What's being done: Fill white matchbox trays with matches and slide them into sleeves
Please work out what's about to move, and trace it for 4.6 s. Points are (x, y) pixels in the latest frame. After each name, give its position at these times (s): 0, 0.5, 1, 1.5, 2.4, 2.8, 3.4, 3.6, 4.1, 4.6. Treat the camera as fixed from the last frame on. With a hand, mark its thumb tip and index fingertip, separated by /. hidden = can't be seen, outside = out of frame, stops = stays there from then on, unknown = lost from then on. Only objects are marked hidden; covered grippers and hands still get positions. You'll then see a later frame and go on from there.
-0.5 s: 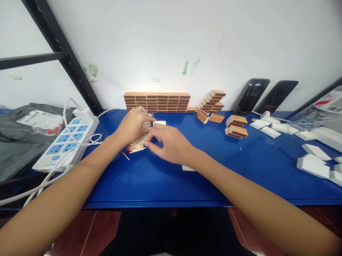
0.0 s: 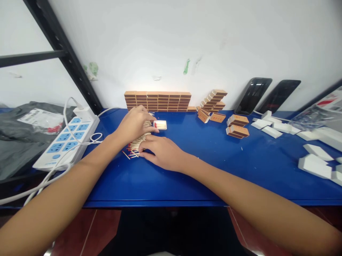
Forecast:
small bunch of red-tipped matches: hidden (135, 158) (136, 160) (164, 142) (164, 126) hidden hidden hidden hidden hidden
small bunch of red-tipped matches: hidden hidden hidden hidden hidden hidden (139, 154) (139, 153) (143, 148) (164, 124)
left hand: (159, 130)/(157, 123) (161, 130)/(157, 123) (160, 131)/(157, 123) (159, 131)/(157, 122) (164, 135)/(162, 124) (161, 130)/(160, 122) (160, 129)/(158, 120) (160, 129)/(158, 121) (159, 128)/(159, 121) (162, 133)/(160, 122)
right hand: (141, 153)/(142, 155) (141, 154)/(143, 156) (140, 157)/(143, 158) (168, 139)/(169, 142) (168, 127)/(168, 129) (159, 130)/(161, 132) (145, 150)/(148, 152) (144, 150)/(146, 152) (149, 144)/(152, 146) (168, 123)/(168, 126)

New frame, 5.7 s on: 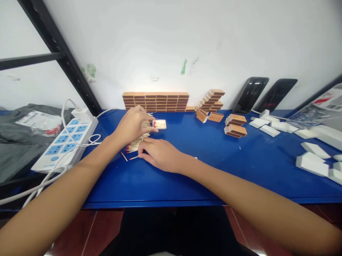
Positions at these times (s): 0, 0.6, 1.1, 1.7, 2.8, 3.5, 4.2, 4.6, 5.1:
small bunch of red-tipped matches: (135, 157) (135, 157) (137, 160) (161, 125) hidden hidden hidden hidden hidden
left hand: (160, 129)/(156, 122) (160, 129)/(156, 122) (159, 131)/(156, 123) (159, 134)/(158, 123) (163, 137)/(160, 129) (160, 129)/(156, 122) (159, 127)/(154, 118) stops
right hand: (140, 154)/(141, 155) (138, 154)/(142, 156) (140, 157)/(143, 159) (164, 124)/(165, 127) (162, 129)/(162, 131) (128, 158)/(132, 157) (127, 155)/(129, 158) (125, 158)/(127, 157) (134, 150)/(134, 150)

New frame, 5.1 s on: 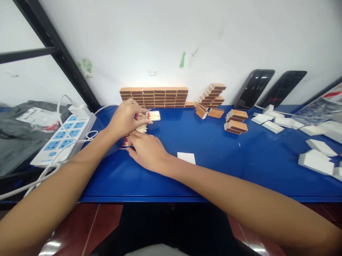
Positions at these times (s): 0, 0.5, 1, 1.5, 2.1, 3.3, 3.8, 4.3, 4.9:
white matchbox tray with matches: (154, 116) (153, 115) (153, 115) (153, 115) (156, 119) (162, 126) (162, 127) (163, 129) (163, 134)
red-tipped matchstick: (123, 149) (125, 148) (127, 149) (127, 150) (162, 111) (163, 124) hidden hidden hidden
left hand: (154, 121)/(149, 112) (153, 122)/(150, 112) (153, 122)/(150, 113) (153, 122)/(150, 113) (154, 126)/(152, 117) (161, 134)/(159, 124) (161, 135)/(159, 125) (161, 137)/(160, 126) (163, 140)/(161, 134)
right hand: (130, 146)/(131, 147) (134, 146)/(134, 149) (136, 145)/(135, 147) (137, 146)/(135, 148) (165, 113)/(165, 116) (169, 123)/(166, 124) (166, 125)/(165, 126) (166, 126)/(166, 128) (166, 129)/(166, 131)

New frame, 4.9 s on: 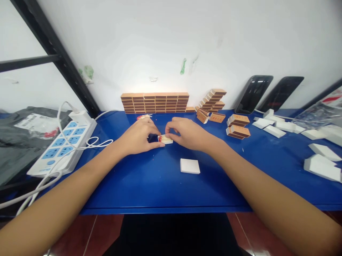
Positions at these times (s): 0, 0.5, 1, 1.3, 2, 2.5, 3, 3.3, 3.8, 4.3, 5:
white matchbox tray with matches: (165, 140) (165, 140) (162, 134) (159, 128) (157, 127) (157, 127) (161, 131) (161, 131) (159, 126) stops
small bunch of red-tipped matches: hidden hidden hidden hidden (132, 156) (133, 161) (161, 129) (160, 130) hidden hidden hidden
small bunch of red-tipped matches: hidden hidden hidden hidden hidden hidden hidden hidden hidden (129, 159) (136, 162)
left hand: (165, 146)/(163, 139) (165, 145)/(163, 140) (161, 139)/(157, 136) (156, 133)/(154, 127) (157, 133)/(153, 126) (155, 133)/(153, 127) (158, 138)/(157, 129) (158, 138)/(158, 129) (155, 132)/(154, 124) stops
right hand: (168, 134)/(168, 136) (170, 134)/(166, 137) (162, 134)/(158, 135) (136, 159)/(129, 156) (136, 157)/(133, 156) (140, 156)/(142, 158) (166, 130)/(166, 132) (165, 131)/(165, 134) (144, 149)/(144, 152) (134, 157)/(133, 160) (140, 158)/(142, 159)

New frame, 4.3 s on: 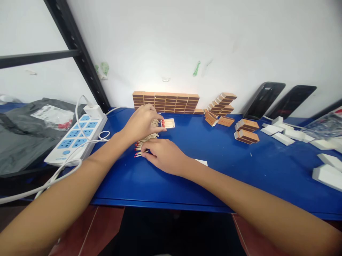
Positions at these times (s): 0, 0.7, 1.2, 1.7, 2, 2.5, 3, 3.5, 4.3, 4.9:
white matchbox tray with matches: (168, 124) (168, 125) (171, 129) (172, 132) (172, 134) (172, 135) (172, 133) (171, 130) (171, 129) (174, 131)
orange matchbox sleeve: (211, 119) (211, 119) (211, 119) (211, 119) (211, 119) (211, 119) (210, 118) (197, 126) (184, 128) (176, 131)
small bunch of red-tipped matches: (139, 154) (146, 157) (171, 126) (172, 131) (172, 133) hidden hidden hidden hidden hidden
left hand: (165, 130)/(164, 121) (166, 130)/(164, 123) (168, 135)/(167, 126) (170, 138)/(169, 129) (170, 140)/(168, 132) (169, 141)/(168, 134) (169, 138)/(167, 133) (168, 136)/(166, 130) (169, 136)/(167, 127) (173, 141)/(171, 126)
right hand: (144, 152)/(143, 155) (150, 154)/(152, 155) (175, 127)/(175, 127) (174, 132)/(175, 133) (176, 133)/(176, 135) (183, 123)/(184, 125) (213, 119)/(219, 122) (195, 128)/(201, 124) (184, 135)/(182, 126) (177, 139)/(172, 128)

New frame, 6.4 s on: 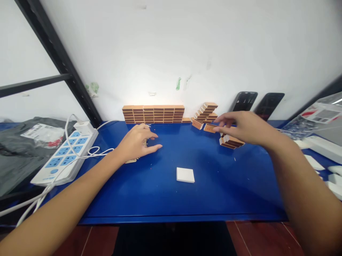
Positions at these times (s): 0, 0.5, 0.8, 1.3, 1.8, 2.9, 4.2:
empty white matchbox tray: (185, 175) (176, 168) (167, 156) hidden hidden (166, 156) (167, 153)
bunch of red-tipped matches: hidden hidden hidden hidden (136, 154) (180, 141) (183, 146)
left hand: (162, 146)/(159, 139) (159, 142)/(156, 136) (157, 134)/(156, 132) (145, 119)/(145, 117) (144, 118)/(144, 117) (162, 144)/(157, 138) (167, 160)/(163, 152)
right hand: (213, 132)/(214, 129) (175, 175)/(175, 167) (164, 147)/(169, 152) (135, 153)/(137, 147) (136, 155)/(138, 149) (176, 146)/(184, 144) (188, 146)/(190, 147)

